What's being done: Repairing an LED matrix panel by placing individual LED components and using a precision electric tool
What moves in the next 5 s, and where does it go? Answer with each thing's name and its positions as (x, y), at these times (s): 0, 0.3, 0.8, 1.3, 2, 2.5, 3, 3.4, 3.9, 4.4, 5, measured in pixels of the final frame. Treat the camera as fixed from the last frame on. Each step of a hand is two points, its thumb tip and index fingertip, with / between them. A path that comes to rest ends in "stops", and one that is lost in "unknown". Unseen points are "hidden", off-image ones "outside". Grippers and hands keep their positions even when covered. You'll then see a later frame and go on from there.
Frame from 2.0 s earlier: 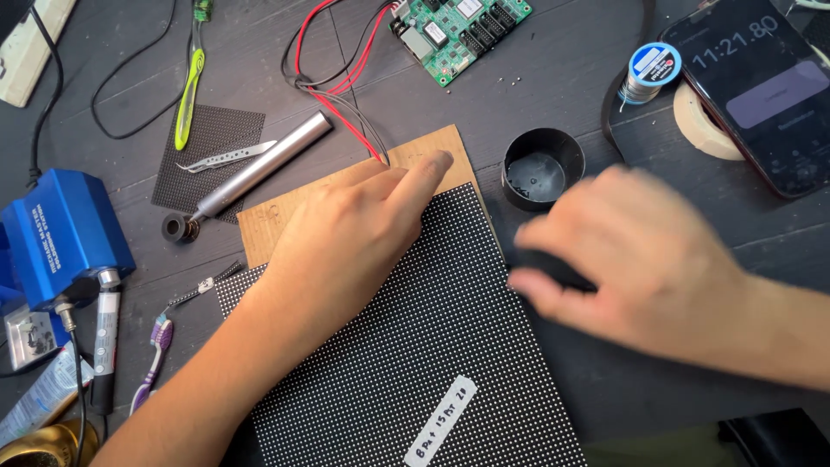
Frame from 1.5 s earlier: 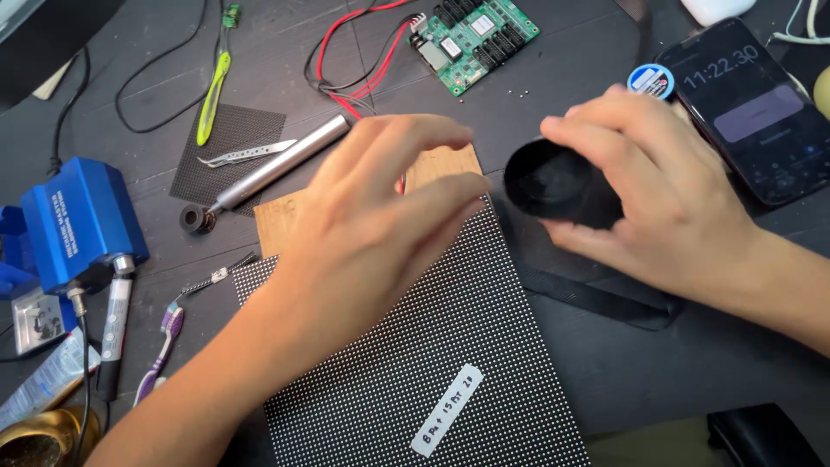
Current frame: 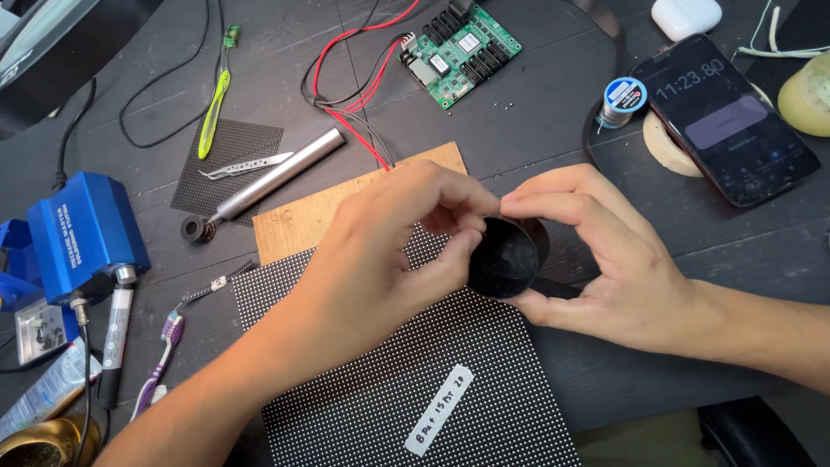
small round black cup: (506, 256) (502, 253) (526, 172) (519, 168) (527, 159) stops
left hand: (468, 233)/(491, 220) (474, 220)/(506, 204) (403, 152)/(427, 157) (376, 166)/(390, 177) (352, 172)/(367, 172) (367, 196)/(393, 166) (376, 198)/(413, 150) (383, 212)/(425, 159) (387, 208)/(428, 160) (390, 207)/(430, 154) (385, 203)/(412, 148)
right hand: (502, 293)/(508, 209) (504, 291)/(510, 207) (530, 216)/(536, 139) (526, 208)/(516, 125) (522, 196)/(525, 105) (484, 336)/(460, 288) (482, 336)/(462, 288) (484, 336)/(468, 290) (488, 338)/(471, 289) (489, 336)/(473, 287) (496, 308)/(472, 258)

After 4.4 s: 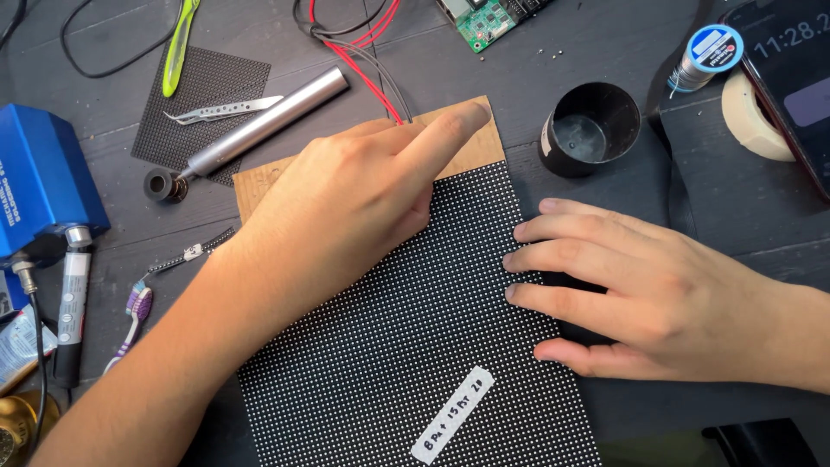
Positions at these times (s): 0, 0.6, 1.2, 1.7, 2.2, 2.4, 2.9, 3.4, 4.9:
small round black cup: (590, 128) (590, 128) (601, 228) (591, 368) (608, 358) (593, 345) (612, 177) (581, 140) (571, 141)
left hand: (413, 186)/(475, 119) (408, 181)/(453, 109) (564, 298)/(540, 264) (559, 375)/(544, 371) (590, 408)/(608, 406) (590, 394)/(593, 382) (420, 172)/(416, 196) (358, 190)/(355, 207) (356, 189)/(353, 197)
right hand: (530, 357)/(514, 296) (544, 326)/(524, 265) (582, 274)/(618, 164) (584, 430)/(573, 347) (586, 422)/(609, 293) (567, 375)/(602, 275) (595, 230)/(635, 100) (575, 194)/(596, 87) (566, 188)/(590, 88)

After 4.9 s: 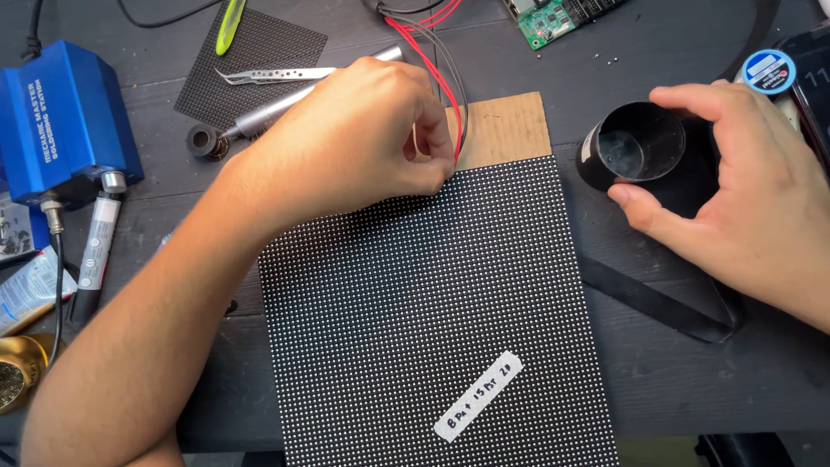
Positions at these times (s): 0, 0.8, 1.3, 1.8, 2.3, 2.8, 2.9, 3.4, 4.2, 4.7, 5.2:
silver electric screwdriver: (288, 105) (288, 105) (288, 105) (288, 105) (288, 105) (288, 105) (288, 105) (342, 85) hidden hidden hidden
left hand: (428, 167)/(425, 174) (428, 172)/(429, 176) (426, 170)/(427, 174) (428, 170)/(425, 177) (445, 176)/(427, 175) (430, 170)/(423, 175) (404, 145)/(408, 149) (337, 116)/(334, 77) unknown
right hand: (626, 191)/(665, 97) (625, 190)/(662, 98) (623, 189)/(660, 100) (623, 189)/(660, 100) (630, 179)/(670, 87) (623, 205)/(664, 122) (625, 223)/(665, 140) (600, 366)/(591, 304) (587, 370)/(572, 292) (588, 379)/(574, 291) (591, 384)/(577, 299)

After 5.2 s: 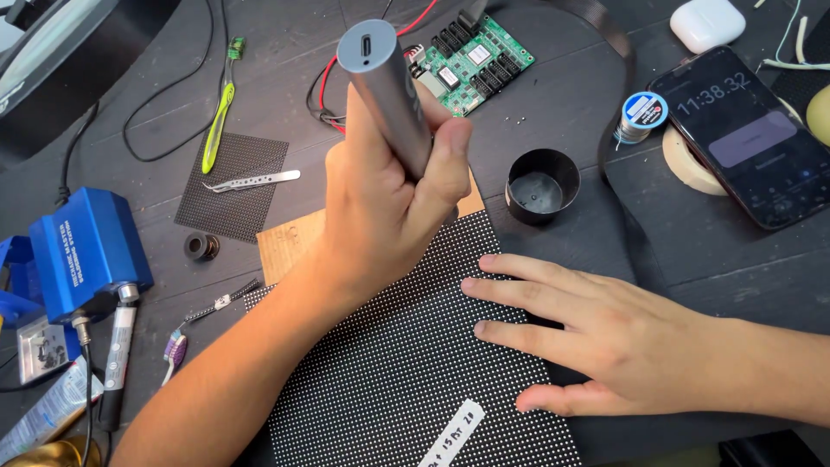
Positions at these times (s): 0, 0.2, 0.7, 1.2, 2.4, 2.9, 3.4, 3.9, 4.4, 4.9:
silver electric screwdriver: (394, 114) (395, 114) (409, 122) (408, 129) (417, 141) (420, 143) (418, 143) (396, 135) (247, 215) (304, 213)
left hand: (452, 129)/(434, 122) (454, 123)/(437, 124) (464, 133)/(440, 128) (464, 138)/(440, 126) (467, 151)/(443, 130) (466, 152)/(442, 130) (466, 149)/(443, 131) (465, 148)/(431, 124) (343, 198)/(326, 183) (386, 204)/(369, 180)
right hand: (516, 410)/(484, 335) (516, 409)/(485, 337) (516, 410)/(485, 337) (516, 411)/(485, 336) (522, 382)/(490, 321) (520, 381)/(488, 320) (521, 383)/(488, 321) stops

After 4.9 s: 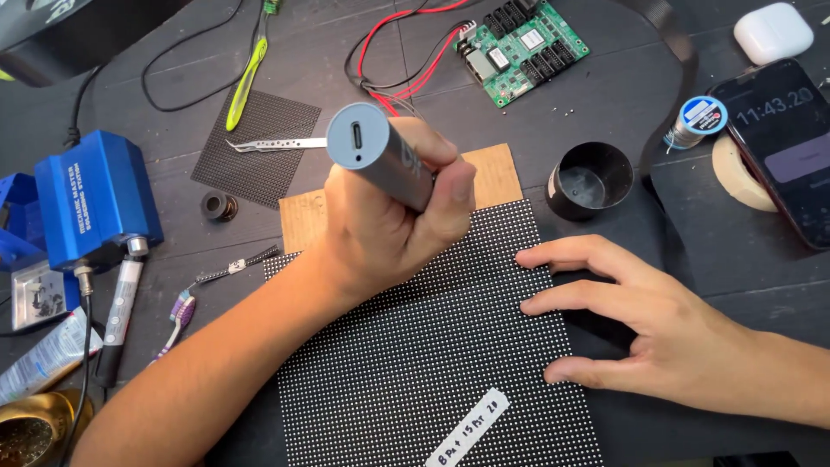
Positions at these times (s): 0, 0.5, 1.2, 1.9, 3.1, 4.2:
silver electric screwdriver: (394, 170) (396, 174) (403, 151) (432, 139) (437, 138) (440, 134)
left hand: (460, 176)/(441, 149) (462, 176)/(443, 150) (467, 160)/(444, 135) (486, 155)/(456, 124) (488, 156)/(456, 118) (504, 172)/(456, 127)

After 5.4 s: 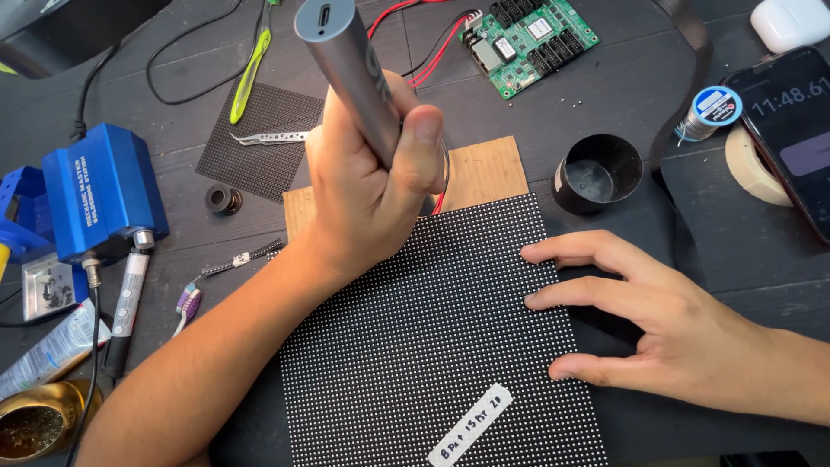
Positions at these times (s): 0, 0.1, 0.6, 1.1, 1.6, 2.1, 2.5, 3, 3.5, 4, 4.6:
silver electric screwdriver: (366, 101) (365, 102) (367, 109) (376, 118) (384, 120) (395, 133) (401, 131) (406, 129) (397, 145) (341, 146) (335, 151)
left hand: (427, 107)/(421, 128) (427, 108)/(423, 136) (429, 118)/(424, 144) (432, 127)/(427, 126) (434, 133)/(432, 119) (445, 142)/(437, 123) (447, 142)/(441, 130) (452, 142)/(440, 125) (381, 173)/(374, 155) (344, 178)/(327, 147) (348, 185)/(318, 144)
right hand: (559, 375)/(528, 311) (560, 377)/(528, 309) (560, 377)/(529, 309) (560, 377)/(529, 309) (560, 377)/(529, 309) (560, 378)/(529, 311) (560, 378)/(529, 311) (558, 379)/(526, 311) (560, 378)/(529, 308) (559, 376)/(529, 303) (555, 355)/(531, 292)

